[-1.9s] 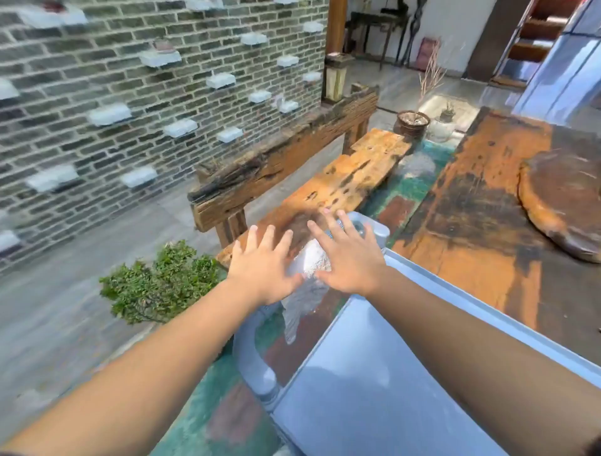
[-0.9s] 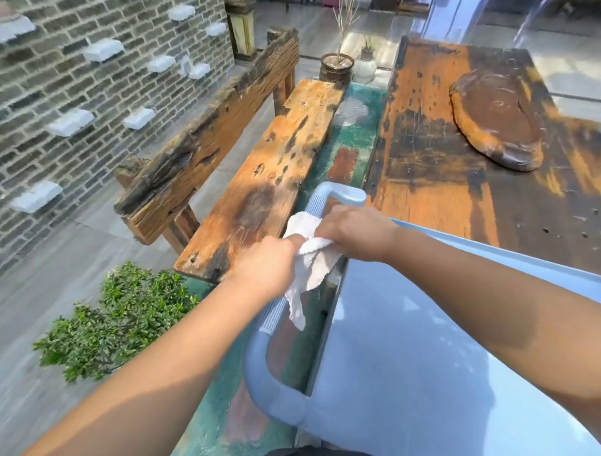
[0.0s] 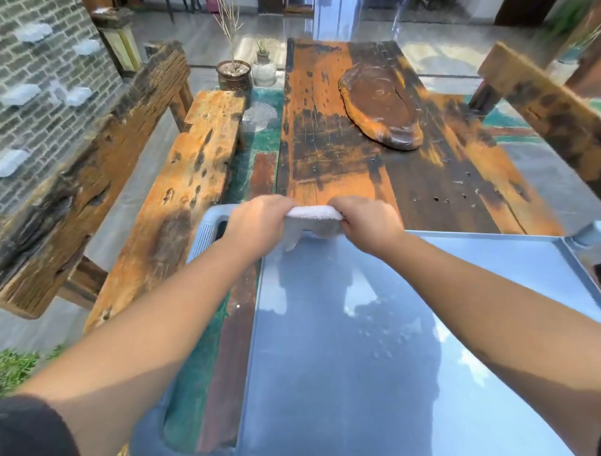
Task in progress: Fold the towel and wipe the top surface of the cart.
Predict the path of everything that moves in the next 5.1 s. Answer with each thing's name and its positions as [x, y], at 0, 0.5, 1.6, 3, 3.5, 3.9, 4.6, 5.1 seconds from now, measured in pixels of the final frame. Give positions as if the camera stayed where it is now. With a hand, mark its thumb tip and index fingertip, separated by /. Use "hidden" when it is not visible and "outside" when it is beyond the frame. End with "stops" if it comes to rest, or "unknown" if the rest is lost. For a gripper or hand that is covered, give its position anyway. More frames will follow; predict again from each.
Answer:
white towel: [313, 222] [307, 288] [301, 243] [363, 414] [360, 348] [355, 297] [356, 251] [355, 328]
left hand: [276, 217]/[290, 211] [268, 289]/[282, 290] [289, 303]/[271, 269] [300, 310]/[292, 281] [323, 315]/[314, 289] [319, 311]/[311, 288] [324, 316]/[311, 285] [312, 307]/[311, 285]
right hand: [343, 219]/[335, 212] [330, 293]/[322, 285] [279, 261]/[281, 238] [355, 453]/[346, 412] [338, 365]/[340, 327] [336, 308]/[336, 277] [338, 259]/[341, 238] [335, 342]/[337, 312]

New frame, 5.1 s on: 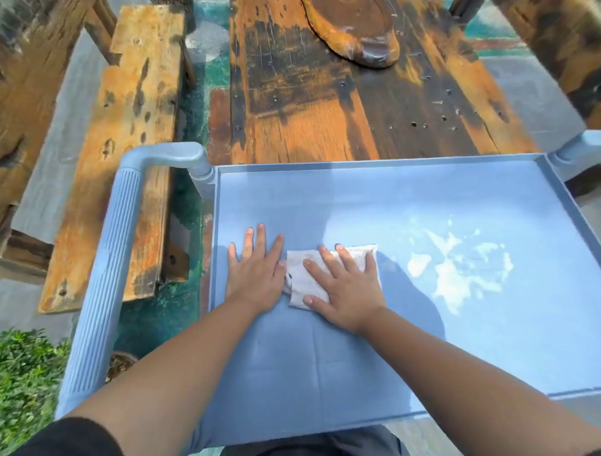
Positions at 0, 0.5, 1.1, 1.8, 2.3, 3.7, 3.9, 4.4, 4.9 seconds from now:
white towel: [330, 276] [343, 373] [408, 328] [387, 246] [375, 198] [448, 348] [454, 342] [431, 244] [413, 198]
left hand: [280, 259]/[278, 234] [291, 263]/[279, 233] [351, 275]/[350, 246] [346, 267]/[332, 240] [345, 268]/[332, 236] [374, 285]/[360, 253] [400, 284]/[379, 253] [403, 275]/[381, 246] [401, 279]/[382, 249]
right hand: [307, 294]/[309, 261] [325, 411]/[323, 359] [382, 356]/[368, 312] [360, 245]/[363, 214] [349, 197]/[355, 170] [418, 348]/[429, 306] [420, 342]/[433, 295] [406, 246]/[410, 212] [389, 197]/[391, 170]

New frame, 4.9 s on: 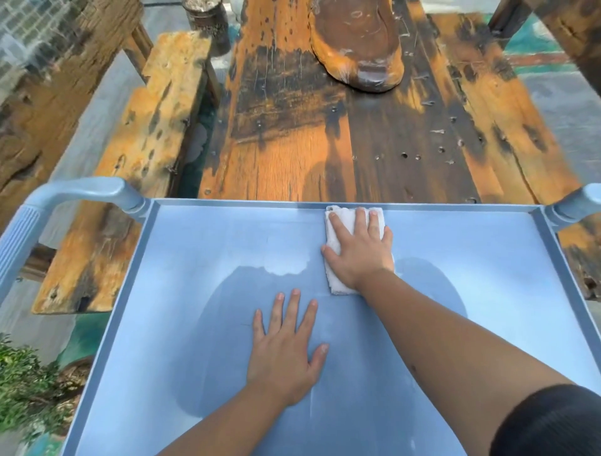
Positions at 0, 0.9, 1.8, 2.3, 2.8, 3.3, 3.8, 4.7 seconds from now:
white towel: [357, 248] [357, 417] [352, 248] [379, 246] [390, 257] [406, 274] [410, 366] outside
left hand: [321, 346]/[310, 305] [311, 336]/[304, 299] [315, 344]/[304, 308] [317, 341]/[305, 301] [319, 340]/[305, 300] [321, 338]/[307, 296] [321, 337]/[309, 298] [359, 390]/[349, 341]
right hand: [327, 245]/[336, 214] [318, 412]/[331, 363] [328, 239]/[335, 212] [364, 233]/[385, 212] [359, 266]/[360, 226] [368, 267]/[392, 237] [368, 353]/[401, 313] [393, 452]/[435, 407]

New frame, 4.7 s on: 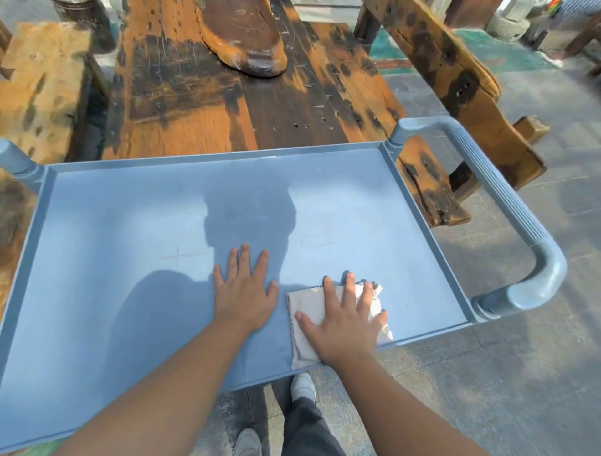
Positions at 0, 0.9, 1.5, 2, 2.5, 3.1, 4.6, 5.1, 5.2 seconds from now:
white towel: [335, 322] [322, 169] [312, 169] [273, 173] [231, 189] [251, 247] [377, 252] [349, 193] [348, 206]
left hand: [272, 282]/[261, 253] [287, 254]/[271, 229] [211, 236]/[188, 217] [211, 237]/[187, 215] [207, 233]/[180, 214] [181, 296]/[167, 260] [229, 316]/[216, 282] [236, 318]/[219, 286] [236, 318]/[219, 286]
right hand: [300, 311]/[328, 280] [295, 159]/[327, 140] [280, 160]/[318, 155] [237, 167]/[275, 159] [206, 206]/[214, 175] [223, 257]/[226, 230] [353, 249]/[372, 227] [338, 204]/[334, 185] [339, 221]/[330, 199]

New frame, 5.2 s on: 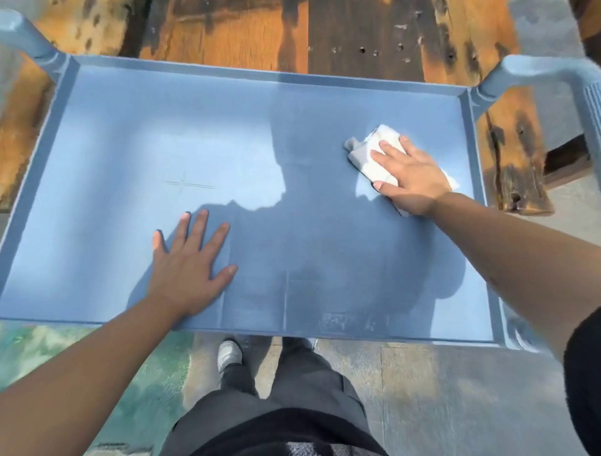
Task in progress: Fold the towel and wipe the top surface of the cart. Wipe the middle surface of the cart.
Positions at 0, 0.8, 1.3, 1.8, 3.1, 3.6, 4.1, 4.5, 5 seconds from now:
white towel: [393, 166] [364, 292] [112, 278] [64, 294] [130, 393] [164, 300] [160, 288] [161, 237] [178, 181]
left hand: [231, 264]/[222, 226] [140, 295]/[130, 258] [51, 275]/[49, 246] [30, 316]/[36, 308] [110, 396]/[100, 365] [148, 305]/[137, 283] [161, 289]/[153, 267] [190, 286]/[177, 262] [194, 283]/[181, 256]
right hand: [375, 183]/[372, 153] [322, 300]/[353, 262] [59, 314]/[96, 260] [87, 283]/[106, 272] [141, 389]/[148, 370] [168, 299]/[178, 284] [153, 310]/[141, 290] [167, 243]/[153, 230] [178, 185]/[174, 170]

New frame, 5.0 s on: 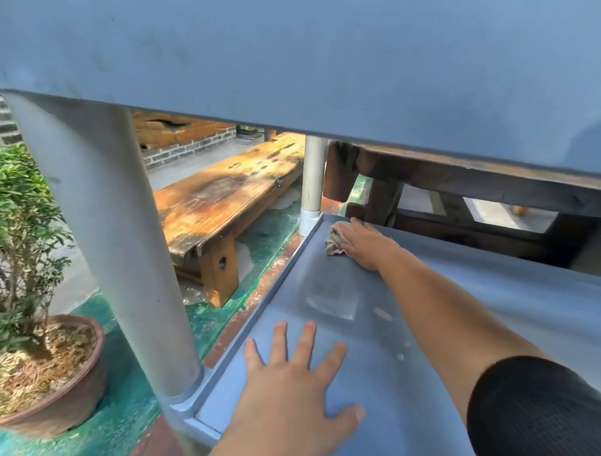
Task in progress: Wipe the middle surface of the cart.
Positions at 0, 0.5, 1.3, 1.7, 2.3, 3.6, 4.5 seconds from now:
white towel: [338, 239] [346, 264] [375, 352] [419, 259] [431, 403] [502, 404] outside
left hand: [360, 406]/[343, 328] [363, 407]/[344, 334] [366, 325]/[355, 305] [394, 367]/[371, 317] [385, 348]/[370, 317] [414, 343]/[386, 307] [448, 357]/[436, 319]
right hand: [340, 240]/[337, 226] [361, 277]/[344, 259] [377, 352]/[356, 324] [428, 265]/[422, 250] [449, 424]/[424, 389] [516, 432]/[484, 390] outside

